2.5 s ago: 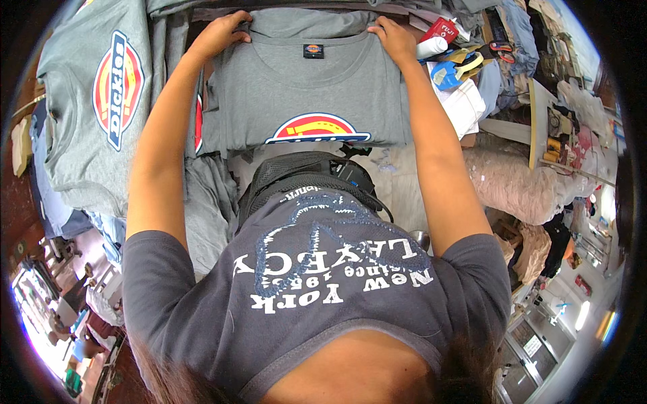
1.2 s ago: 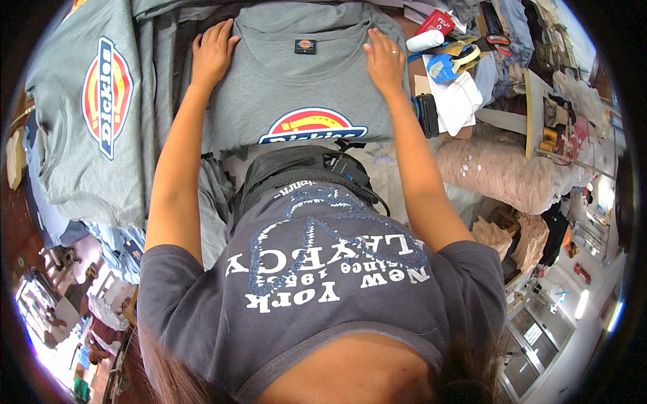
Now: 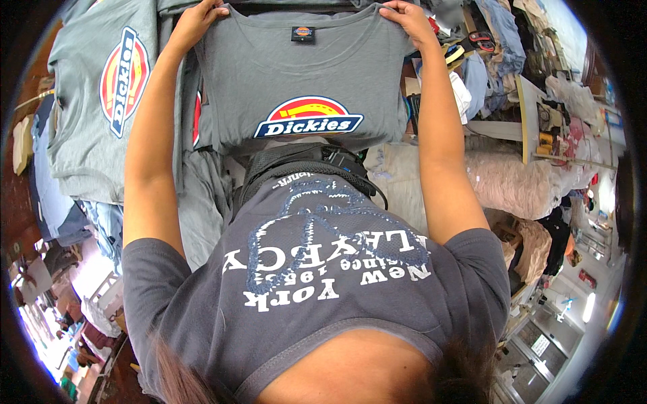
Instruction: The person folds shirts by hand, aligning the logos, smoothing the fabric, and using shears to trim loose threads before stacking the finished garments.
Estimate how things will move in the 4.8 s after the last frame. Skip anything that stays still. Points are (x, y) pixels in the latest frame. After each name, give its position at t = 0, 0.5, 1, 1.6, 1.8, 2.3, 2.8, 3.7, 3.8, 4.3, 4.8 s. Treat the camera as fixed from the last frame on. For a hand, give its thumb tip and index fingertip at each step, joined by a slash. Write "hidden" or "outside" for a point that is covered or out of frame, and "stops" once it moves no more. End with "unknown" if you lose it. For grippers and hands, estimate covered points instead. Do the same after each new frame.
grey Dickies logo T-shirt: (303, 83) (304, 84) (300, 83) (302, 86) (302, 86) (303, 86) (303, 84) (308, 97) stops
left hand: (224, 10)/(217, 7) (218, 12)/(212, 11) (230, 15)/(222, 13) (228, 18)/(222, 17) (228, 19)/(224, 18) (226, 19)/(222, 17) (217, 8)/(213, 9) (241, 52)/(234, 47) (243, 56)/(240, 50) (274, 93)/(261, 71) (266, 72)/(253, 50)
right hand: (382, 11)/(382, 9) (391, 11)/(391, 13) (370, 10)/(371, 11) (375, 13)/(374, 12) (378, 11)/(377, 11) (373, 17)/(374, 16) (388, 8)/(388, 8) (364, 48)/(372, 43) (354, 56)/(359, 47) (301, 141)/(293, 118) (347, 105)/(352, 83)

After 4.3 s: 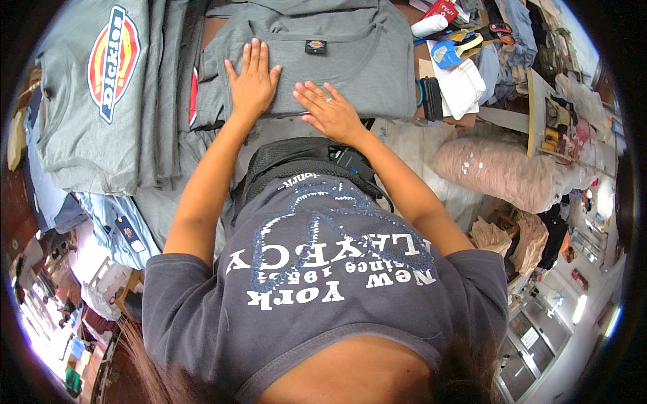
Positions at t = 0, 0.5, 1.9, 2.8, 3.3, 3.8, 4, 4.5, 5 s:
grey Dickies logo T-shirt: (313, 73) (313, 72) (317, 74) (315, 74) (327, 95) (459, 64) (320, 80) (312, 81) (313, 55)
left hand: (279, 67)/(265, 44) (270, 46)/(257, 22) (263, 30)/(255, 17) (239, 24)/(231, 18) (97, 58)/(110, 37) (64, 159)/(57, 125) (207, 152)/(223, 132) (225, 132)/(225, 121) (203, 92)/(190, 85)
right hand: (306, 119)/(298, 94) (357, 83)/(363, 61) (371, 22)/(380, 20) (384, 32)/(388, 24) (519, 48)/(508, 37) unknown

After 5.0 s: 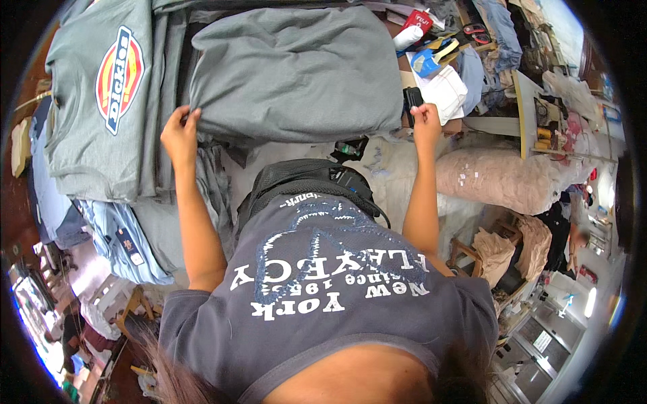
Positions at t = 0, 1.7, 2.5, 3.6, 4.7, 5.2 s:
left hand: (199, 113)/(187, 107) (272, 100)/(268, 79) (224, 111)/(218, 102) (185, 30)/(181, 20) (236, 167)/(239, 158) (256, 152)/(253, 146)
right hand: (411, 109)/(417, 110) (333, 90)/(322, 83) (379, 112)/(378, 106) (414, 32)/(415, 21) (376, 158)/(373, 154) (363, 141)/(368, 137)

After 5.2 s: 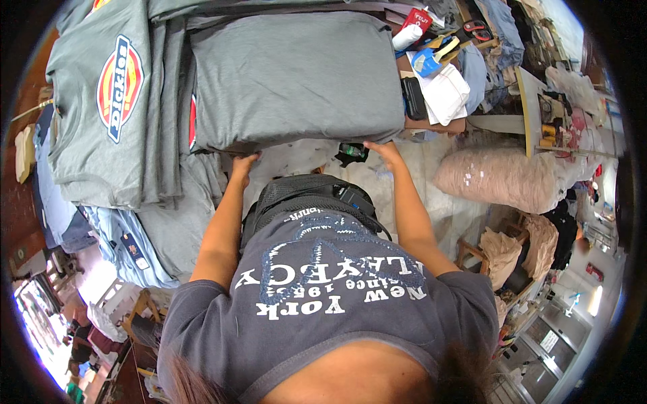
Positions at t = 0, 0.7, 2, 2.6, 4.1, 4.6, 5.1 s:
grey Dickies logo T-shirt: (297, 81) (301, 99) (297, 79) (290, 80) (19, 236) (101, 118) (101, 118)
grey long-sleeved T-shirt: hidden hidden hidden hidden (279, 85) (279, 85) (295, 83)
left hand: (259, 156)/(256, 150) (181, 149)/(193, 134) (211, 124)/(210, 116) (198, 149)/(208, 136) unknown
right hand: (367, 142)/(372, 138) (409, 141)/(405, 135) (396, 96)/(397, 91) (413, 76)/(411, 62) unknown

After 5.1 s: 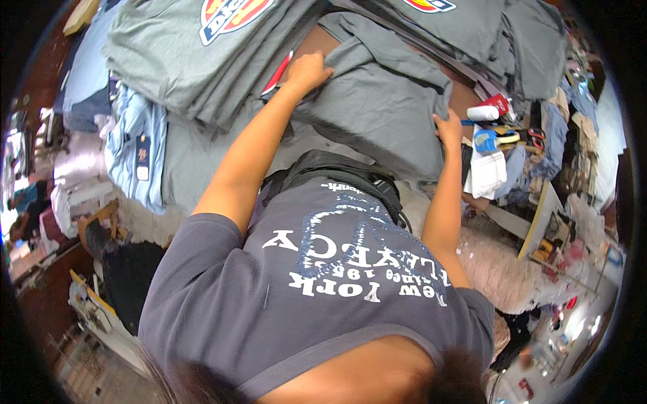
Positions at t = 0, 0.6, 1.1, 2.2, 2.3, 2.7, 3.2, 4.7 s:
grey long-sleeved T-shirt: (376, 96) (382, 129) (347, 115) (370, 89) (367, 88) (372, 91) (370, 97) (374, 90)
left hand: (333, 68)/(320, 55) (202, 91)/(191, 72) (282, 53)/(267, 46) (326, 77)/(326, 58) (321, 80)/(321, 59) (321, 79)/(326, 60) (291, 120)/(302, 104) (345, 131)/(360, 110)
right hand: (437, 117)/(446, 113) (506, 200)/(510, 194) (428, 126)/(435, 123) (411, 118)/(421, 104) (408, 121)/(418, 105) (418, 123)/(425, 109) (427, 186)/(429, 172) (382, 132)/(390, 113)

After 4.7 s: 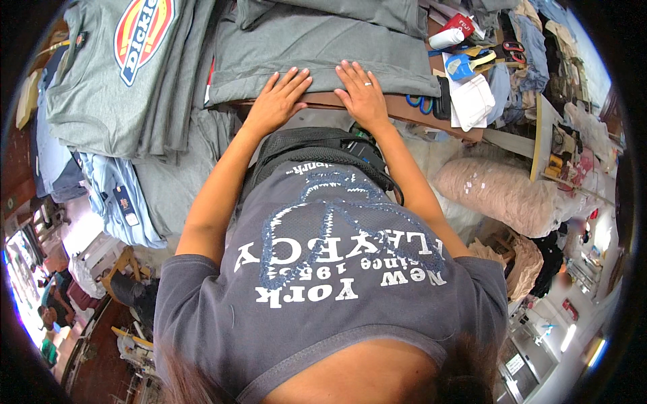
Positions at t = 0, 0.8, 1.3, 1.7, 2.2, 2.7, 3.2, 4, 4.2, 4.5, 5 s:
grey long-sleeved T-shirt: (318, 53) (316, 50) (322, 51) (330, 51) (331, 50) (333, 50) (336, 46) (287, 13) (289, 25) stops
blue-handled shears: (420, 102) (420, 102) (420, 102) (420, 102) (420, 102) (420, 102) (420, 102) (420, 102) (420, 102) (419, 76) (411, 85)
left hand: (304, 104)/(310, 78) (212, 86)/(200, 72) (222, 80)/(225, 64) (243, 72)/(243, 60) (242, 72)/(238, 66) (243, 71)/(238, 67) (246, 71)/(243, 68) (342, 65)/(337, 71) (318, 71)/(314, 74) (305, 82)/(301, 84) (304, 75)/(300, 65)
right hand: (342, 92)/(343, 70) (361, 92)/(369, 69) (359, 93)/(368, 70) (362, 91)/(369, 72) (440, 90)/(449, 87) (431, 91)/(441, 84) (431, 83)/(436, 80) outside outside (419, 88)/(426, 81) (407, 102)/(418, 88)

